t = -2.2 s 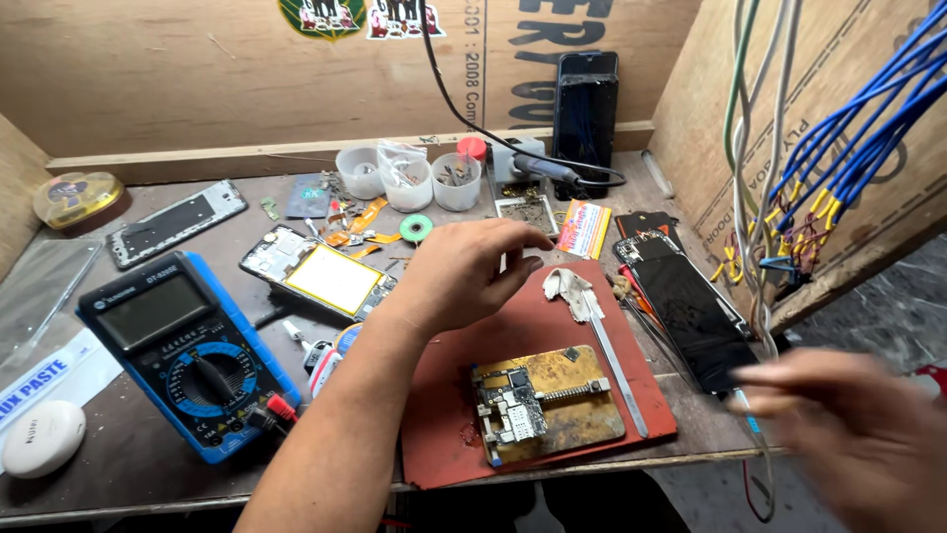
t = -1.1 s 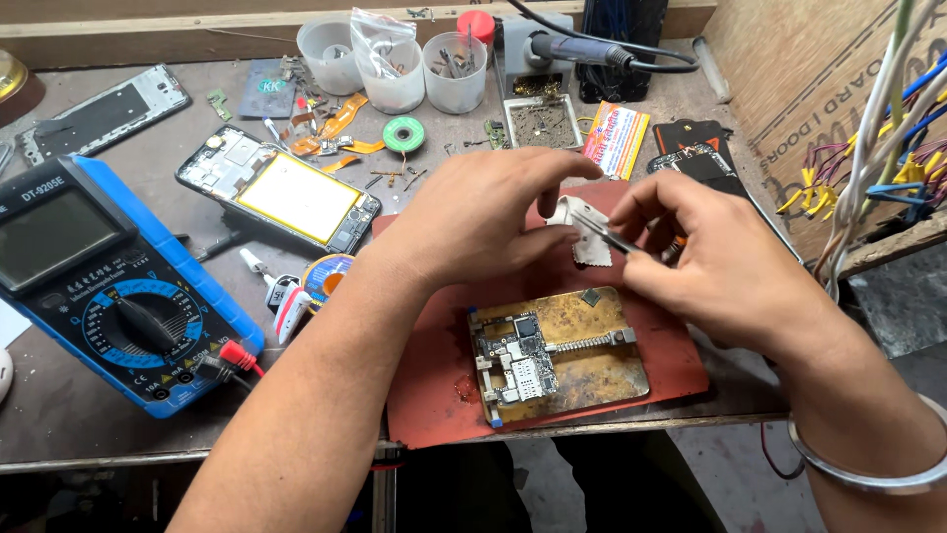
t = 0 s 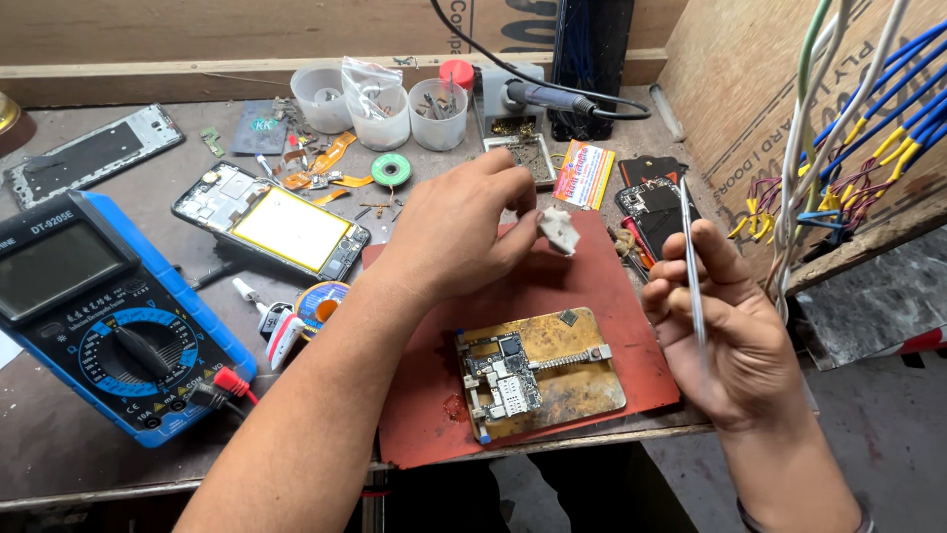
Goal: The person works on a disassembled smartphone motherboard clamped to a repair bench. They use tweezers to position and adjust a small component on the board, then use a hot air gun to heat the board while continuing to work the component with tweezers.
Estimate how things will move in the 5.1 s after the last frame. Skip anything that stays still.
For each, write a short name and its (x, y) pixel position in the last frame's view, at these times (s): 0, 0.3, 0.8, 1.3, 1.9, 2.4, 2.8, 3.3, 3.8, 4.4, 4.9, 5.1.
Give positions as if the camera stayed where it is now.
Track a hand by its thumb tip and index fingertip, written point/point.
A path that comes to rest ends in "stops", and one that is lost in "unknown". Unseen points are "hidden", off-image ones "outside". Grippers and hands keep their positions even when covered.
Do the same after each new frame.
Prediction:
silver metal tweezers: (692, 277) (723, 297) (700, 294) (701, 303) (688, 307) (681, 306) (681, 307) (684, 311) (685, 313) (676, 319) stops
small white cloth: (558, 230) (551, 226) (537, 217) (524, 212) (509, 207) stops
left hand: (536, 219)/(522, 211) (527, 216)/(516, 205) (525, 213)/(528, 190) (545, 244)/(549, 221) (546, 316)/(577, 277) (543, 310)/(583, 276) (550, 315)/(594, 268) (553, 318)/(587, 274) (550, 319)/(573, 280) (547, 307)/(572, 265) (547, 308)/(587, 246) (553, 311)/(591, 237)
right hand: (694, 297)/(700, 235) (679, 292)/(667, 268) (661, 283)/(648, 258) (660, 288)/(642, 283) (640, 300)/(625, 302) (633, 298)/(619, 304) (633, 300)/(619, 305) (633, 303)/(619, 309) (634, 306)/(620, 309) (624, 314)/(613, 316) stops

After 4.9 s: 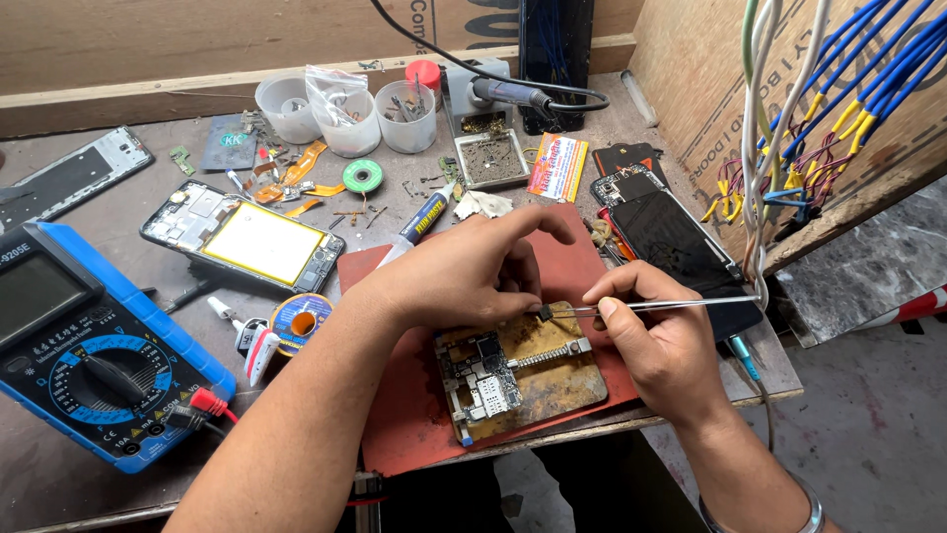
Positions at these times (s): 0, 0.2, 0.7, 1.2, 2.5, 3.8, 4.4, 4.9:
silver metal tweezers: (656, 306) (657, 306) (659, 309) (679, 289) (642, 291) (655, 299) stops
small black square chip: (545, 312) (545, 312) (543, 306) (534, 286) (551, 286) (567, 281) stops
left hand: (529, 304)/(564, 239) (534, 306)/(568, 230) (531, 300)/(570, 221) (528, 285)/(554, 198) (535, 271)/(527, 218) (550, 280)/(537, 216) stops
right hand: (606, 303)/(596, 305) (608, 303)/(598, 305) (609, 306)/(597, 305) (654, 270)/(621, 254) (581, 304)/(604, 270) (588, 302)/(631, 268) stops

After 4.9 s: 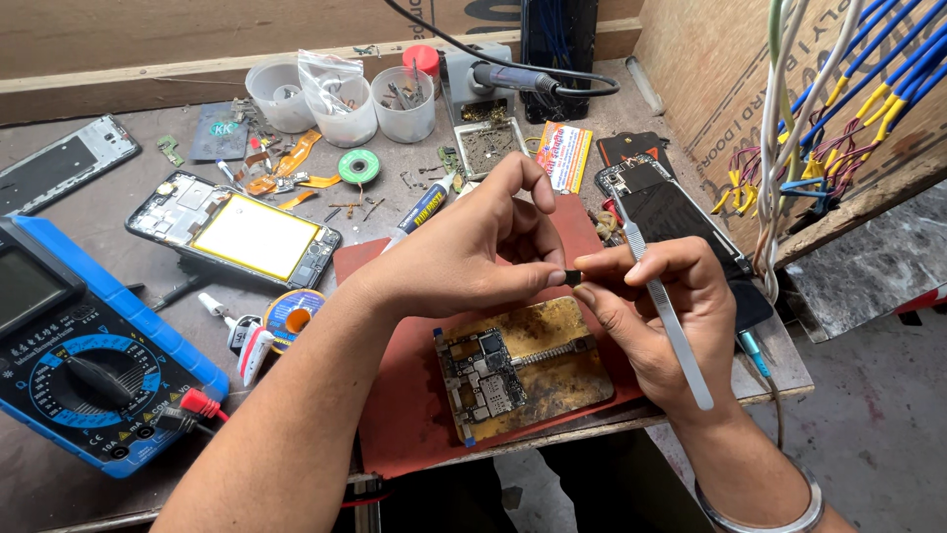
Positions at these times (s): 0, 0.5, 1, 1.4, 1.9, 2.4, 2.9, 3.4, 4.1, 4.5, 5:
silver metal tweezers: (660, 299) (659, 304) (667, 296) (665, 291) (667, 293) (670, 293) (672, 297) (672, 297) (669, 299) (662, 307) (610, 342)
small black square chip: (573, 277) (573, 282) (570, 265) (576, 264) (580, 270) (581, 269) (583, 271) (582, 271) (579, 275) (569, 293) (522, 342)
left hand: (554, 273)/(543, 212) (561, 274)/(535, 225) (566, 281)/(545, 225) (568, 281)/(549, 242) (571, 285)/(552, 248) (571, 287)/(547, 247) (573, 290)/(549, 248) (572, 285)/(548, 244) (540, 261)/(522, 219) (506, 285)/(478, 225) (509, 289)/(489, 222)
right hand: (594, 295)/(634, 269) (596, 296)/(632, 279) (604, 288)/(641, 262) (596, 293)/(642, 259) (600, 288)/(642, 261) (601, 289)/(646, 261) (603, 291)/(649, 262) (603, 290)/(647, 263) (599, 292)/(643, 268) (596, 308)/(631, 280) (549, 356)/(573, 327)

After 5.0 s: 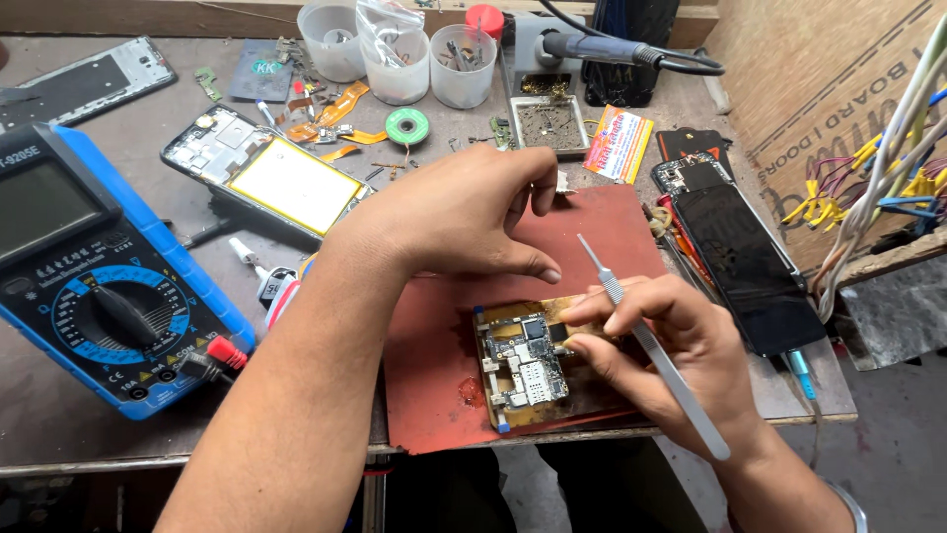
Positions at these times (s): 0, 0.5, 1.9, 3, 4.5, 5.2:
silver metal tweezers: (651, 345) (632, 350) (628, 346) (713, 318) (681, 309) (688, 312)
small black square chip: (558, 333) (541, 344) stops
left hand: (550, 277)/(535, 205) (551, 273)/(541, 210) (547, 268)/(539, 209) (526, 334)/(535, 221) stops
right hand: (582, 351)/(614, 324) (565, 359)/(592, 334) (567, 360)/(586, 331) (644, 308)/(625, 280) (602, 331)/(589, 327) (609, 329)/(597, 321)

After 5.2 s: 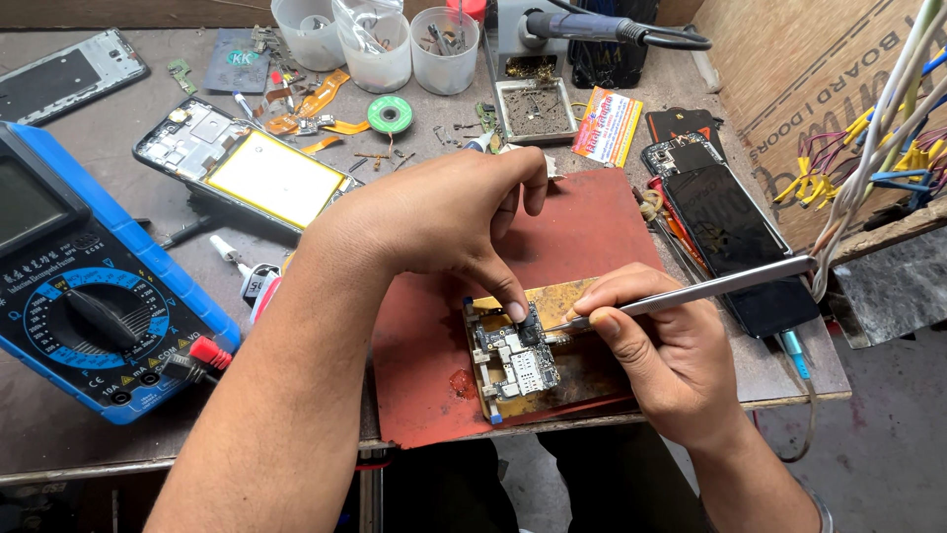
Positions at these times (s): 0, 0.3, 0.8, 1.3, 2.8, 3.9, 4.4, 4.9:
silver metal tweezers: (681, 296) (672, 306) (659, 311) (658, 310) (687, 302) (688, 324) (682, 327) (680, 327)
small black square chip: (530, 332) (531, 335) (531, 335) (530, 334) (527, 338) (517, 353) stops
right hand: (601, 316)/(589, 308) (591, 326)/(582, 315) (583, 332)/(576, 320) (580, 330)/(572, 318) (605, 316)/(594, 311) (594, 336)/(587, 330) stops

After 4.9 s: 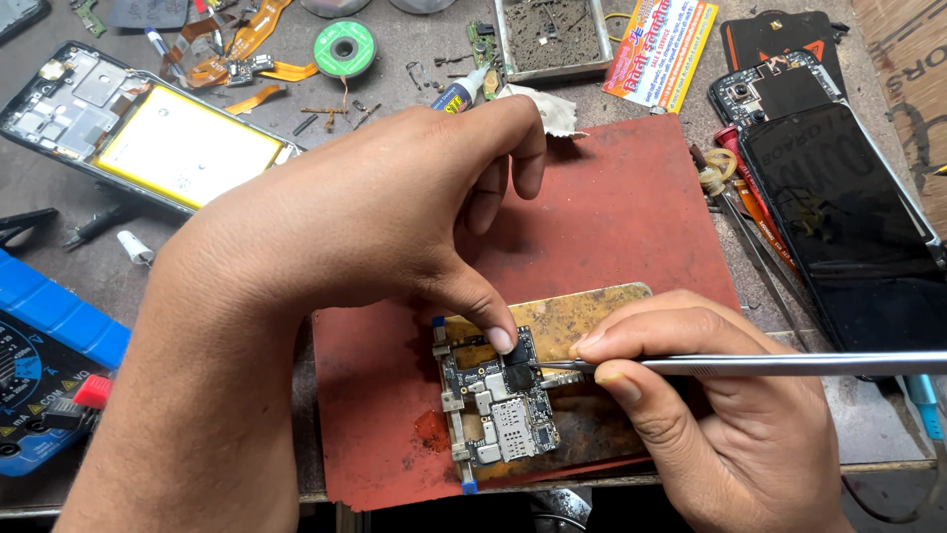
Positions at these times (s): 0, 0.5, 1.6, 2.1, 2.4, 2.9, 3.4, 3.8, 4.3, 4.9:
right hand: (614, 369)/(607, 348) (620, 364)/(615, 347) (623, 374)/(618, 355) (619, 362)/(619, 344) (621, 359)/(616, 339) (617, 355)/(612, 339) (617, 355)/(613, 339) (627, 356)/(622, 344) (632, 378)/(623, 361) (624, 379)/(615, 362)

